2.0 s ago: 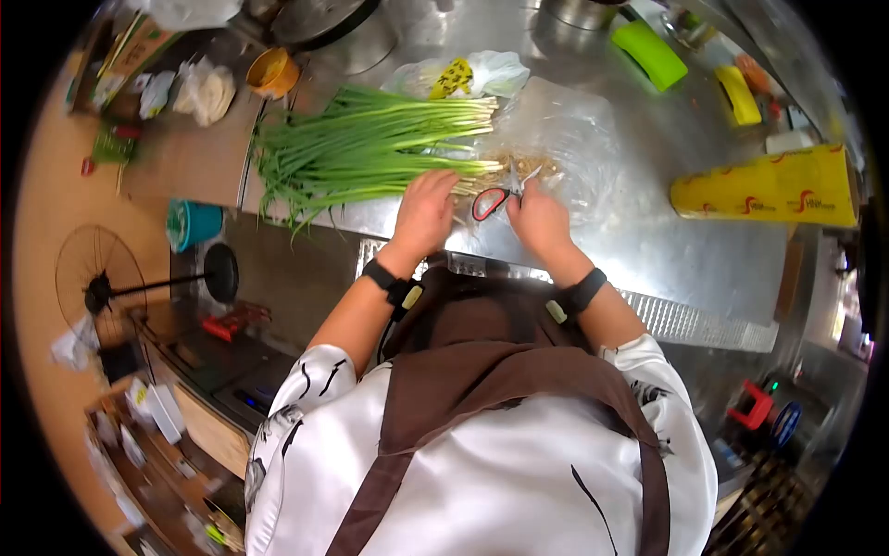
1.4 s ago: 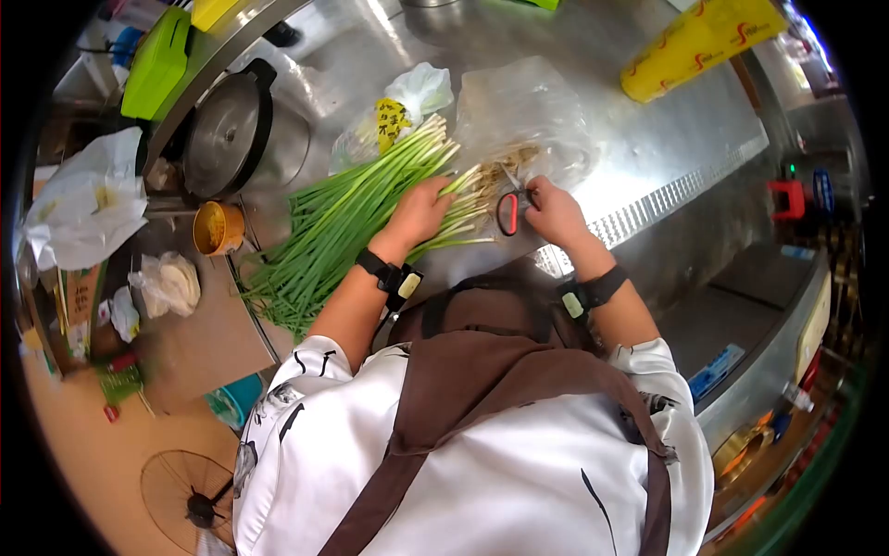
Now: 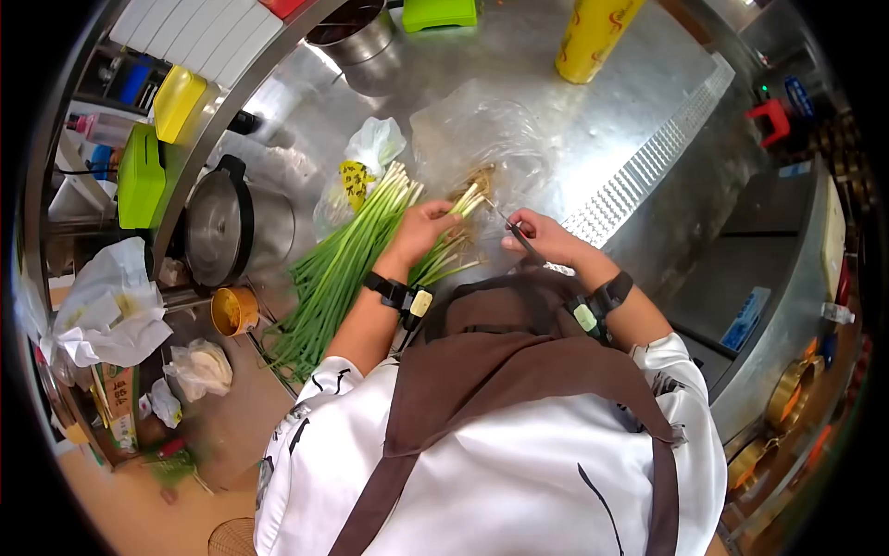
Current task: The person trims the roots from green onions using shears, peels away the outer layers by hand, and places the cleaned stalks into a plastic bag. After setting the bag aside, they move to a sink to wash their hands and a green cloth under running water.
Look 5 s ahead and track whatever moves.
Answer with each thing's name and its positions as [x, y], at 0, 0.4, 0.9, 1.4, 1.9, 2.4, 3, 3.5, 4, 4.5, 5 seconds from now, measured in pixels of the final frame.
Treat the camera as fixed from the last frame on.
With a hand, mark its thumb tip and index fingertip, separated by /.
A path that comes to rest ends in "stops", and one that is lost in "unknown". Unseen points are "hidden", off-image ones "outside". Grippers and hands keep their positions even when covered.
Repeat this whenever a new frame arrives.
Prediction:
red and black kitchen shears: [514, 231] [502, 181] [488, 188] [514, 196] [504, 224] [506, 222] [519, 210] [523, 217] [516, 226] [487, 234] [489, 233]
small bunch of green onions: hidden hidden hidden hidden hidden hidden hidden [409, 246] [412, 244] [422, 228] [427, 229]
left hand: [459, 215]/[460, 209] [462, 219]/[465, 215] [463, 217]/[463, 212] [453, 214]/[457, 209] [464, 216]/[468, 213] [465, 215]/[470, 212] [407, 220]/[392, 192] [422, 237]/[418, 232] [428, 244]/[426, 233] [442, 214]/[448, 220] [447, 214]/[453, 222]
right hand: [504, 240]/[511, 228] [495, 192]/[498, 168] [485, 183]/[484, 165] [502, 203]/[504, 186] [487, 227]/[492, 223] [488, 222]/[495, 223] [502, 210]/[511, 215] [507, 222]/[515, 222] [503, 231]/[508, 228] [477, 243]/[487, 240] [478, 242]/[488, 234]

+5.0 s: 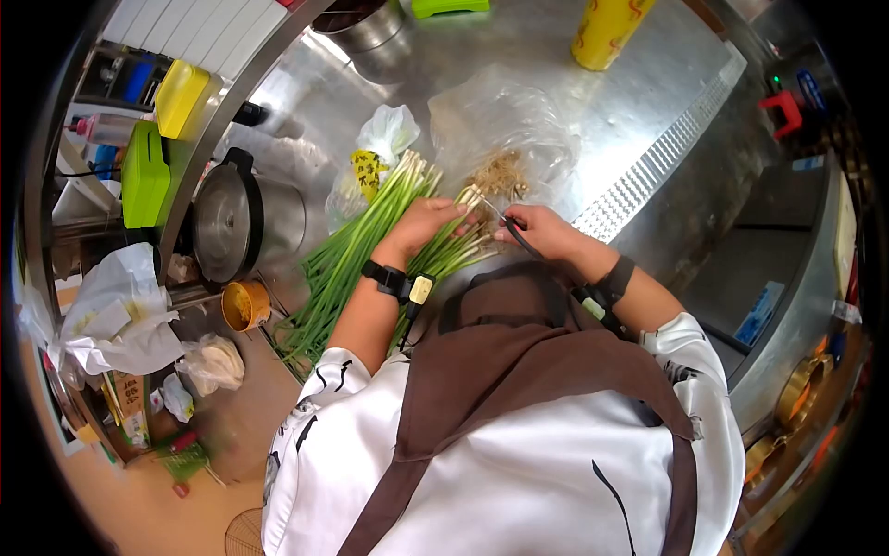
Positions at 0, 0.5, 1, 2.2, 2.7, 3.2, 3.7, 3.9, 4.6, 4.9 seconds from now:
red and black kitchen shears: [508, 224] [508, 225] [510, 218] [534, 217] [535, 218] [525, 217] [495, 198] [497, 196] [506, 187] [505, 183]
small bunch of green onions: hidden hidden hidden [445, 255] [446, 251] [433, 244] [444, 249] [449, 247] [455, 241] [456, 240]
left hand: [465, 204]/[471, 212] [465, 206]/[470, 213] [473, 196]/[477, 206] [454, 243]/[446, 231] [466, 247]/[456, 244] [460, 231]/[463, 230] [469, 225]/[478, 231] [475, 219]/[484, 227] [478, 216]/[486, 215] [478, 216]/[484, 218]
right hand: [497, 233]/[507, 224] [494, 230]/[503, 224] [493, 220]/[510, 230] [518, 220]/[527, 219] [521, 221]/[528, 221] [511, 227]/[515, 217] [482, 213]/[483, 200] [485, 209]/[483, 199] [492, 198]/[492, 181] [490, 195]/[492, 177]

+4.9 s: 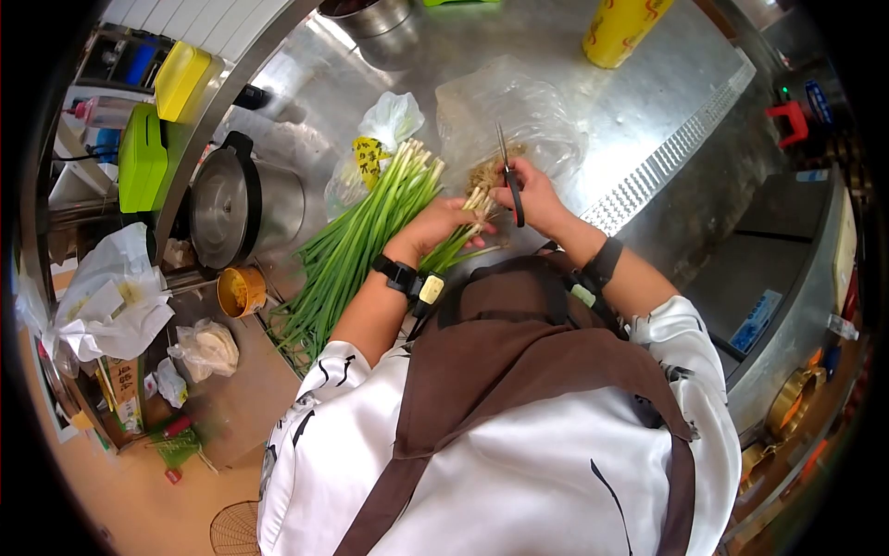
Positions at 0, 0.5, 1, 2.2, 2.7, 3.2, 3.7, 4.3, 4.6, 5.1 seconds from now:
red and black kitchen shears: [510, 177] [527, 198] [517, 215] [502, 188] [534, 193] [536, 219] [521, 212] [543, 201] [604, 155] [589, 101]
small bunch of green onions: [457, 232] [451, 227] [464, 226] [454, 228] [454, 252] [440, 233] [453, 209] [367, 210] [367, 218] hidden
left hand: [481, 209]/[487, 211] [476, 199]/[485, 209] [496, 197]/[502, 210] [482, 194]/[486, 204] [480, 255]/[473, 237] [467, 221]/[461, 217] [485, 200]/[480, 194] [384, 187]/[372, 175] [410, 214]/[373, 178] [385, 241]/[371, 205]
right hand: [494, 189]/[497, 170] [510, 204]/[512, 191] [510, 224]/[517, 220] [489, 193]/[491, 174] [514, 196]/[519, 185] [524, 226]/[526, 219] [506, 217]/[513, 221] [530, 211]/[542, 195] [594, 165]/[596, 161] [588, 110]/[602, 92]

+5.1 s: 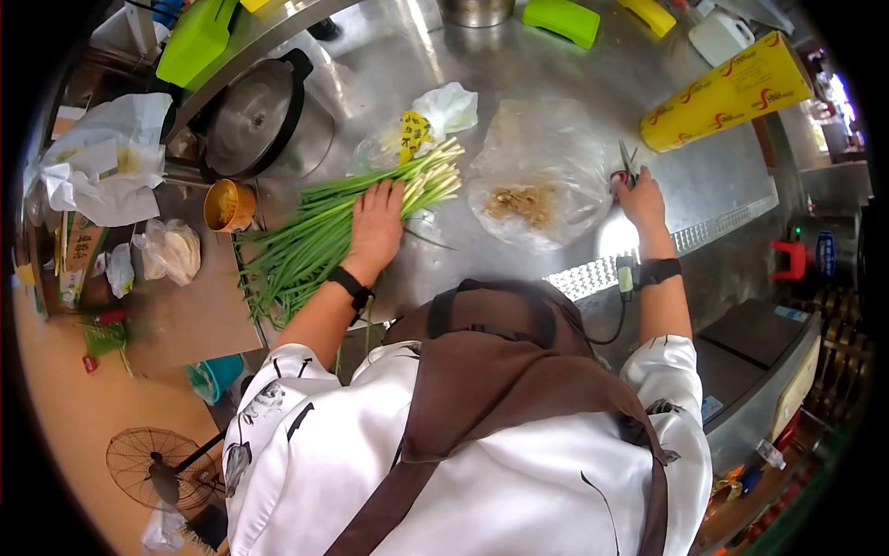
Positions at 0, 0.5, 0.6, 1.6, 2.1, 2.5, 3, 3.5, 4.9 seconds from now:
clear plastic bag: [539, 175] [539, 172] [539, 166] [549, 161] [562, 159] stops
handful of long green onion stalks: hidden hidden hidden hidden [368, 255] [351, 264] [410, 232] [392, 233] [357, 225]
green onion leaf: hidden hidden hidden hidden hidden hidden hidden [463, 253] [539, 174]
left hand: [396, 217]/[398, 178] [496, 222]/[503, 191] [500, 191]/[500, 168] [461, 154]/[470, 123] [356, 258]/[357, 255] [347, 255]/[343, 240] [414, 219]/[415, 219] [403, 225]/[406, 229] [369, 221]/[363, 211]
right hand: [624, 179]/[641, 170] [548, 231]/[541, 194] [562, 220]/[550, 186] [551, 192]/[553, 152] [412, 222]/[410, 217] [399, 227]/[386, 221] [421, 206]/[424, 208] [486, 178]/[481, 181] [543, 199]/[551, 186]

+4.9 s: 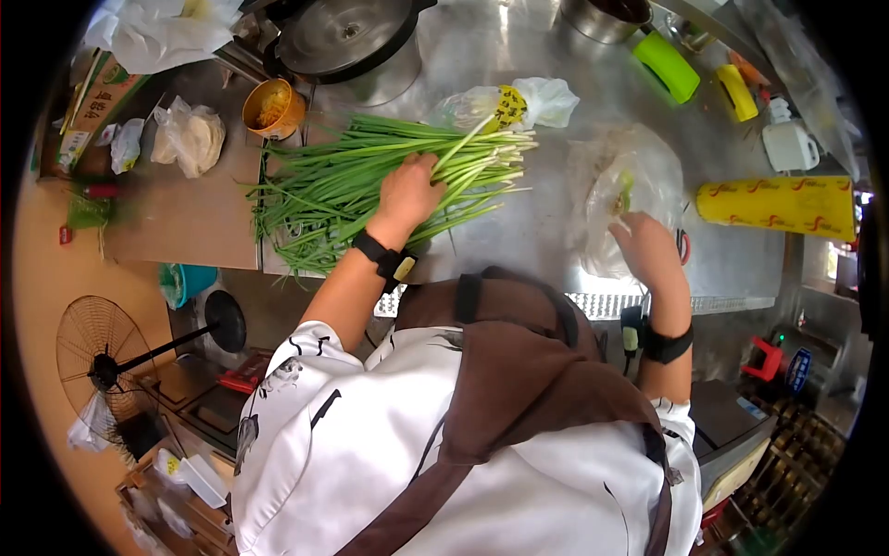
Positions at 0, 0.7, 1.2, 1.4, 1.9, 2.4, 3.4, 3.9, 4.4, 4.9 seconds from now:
handful of long green onion stalks: [424, 177] [416, 178] [483, 198] [472, 206] [501, 219] [444, 205] [439, 221] [432, 206] [451, 178] [331, 158]
green onion leaf: [624, 202] [641, 230] [641, 230] [641, 230] [641, 230] [641, 230] hidden hidden hidden hidden
green onion leaf: hidden hidden [513, 229] [546, 215] [570, 247] [652, 260] [598, 212] [614, 206] stops
left hand: [439, 178]/[434, 164] [442, 178]/[436, 176] [504, 204]/[498, 211] [487, 213]/[478, 224] [516, 225]/[515, 230] [468, 216]/[462, 212] [458, 223]/[450, 213] [456, 211]/[457, 209] [480, 183]/[483, 180] [353, 155]/[354, 154]
right hand: [619, 225]/[627, 216] [573, 250]/[578, 225] [524, 195]/[524, 202] [589, 177]/[582, 184] [617, 213]/[618, 181] [770, 261]/[756, 260] [642, 217]/[649, 196] [594, 225]/[595, 205] [489, 174]/[487, 180] [495, 211]/[491, 201]

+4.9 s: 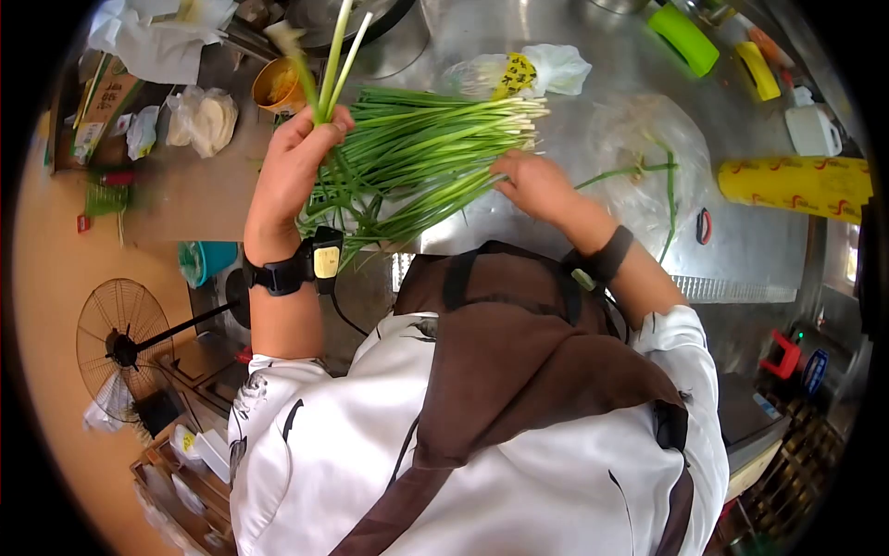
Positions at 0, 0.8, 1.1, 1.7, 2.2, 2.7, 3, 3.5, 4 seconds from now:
handful of long green onion stalks: [324, 122] [457, 181] [450, 188] [417, 143] [429, 131] [454, 144] [443, 158] [401, 139] [183, 144]
green onion leaf: hidden [493, 181] [558, 158] [639, 180] [641, 177] hidden hidden hidden hidden
green onion leaf: hidden hidden hidden hidden hidden hidden [548, 163] [670, 166] [657, 151]
left hand: [345, 118]/[348, 117] [487, 184]/[486, 186] [470, 193]/[472, 192] [432, 146]/[427, 132] [439, 143]/[434, 128] [480, 156]/[477, 146] [462, 168]/[454, 161] [413, 136]/[418, 137] [181, 123]/[194, 107]
right hand: [503, 178]/[498, 168] [521, 174]/[514, 167] [614, 147]/[613, 140] [664, 203]/[672, 194] [556, 183]/[557, 160] [504, 142]/[498, 149] [598, 127]/[582, 133] [739, 188]/[725, 182] [668, 181]/[673, 165]

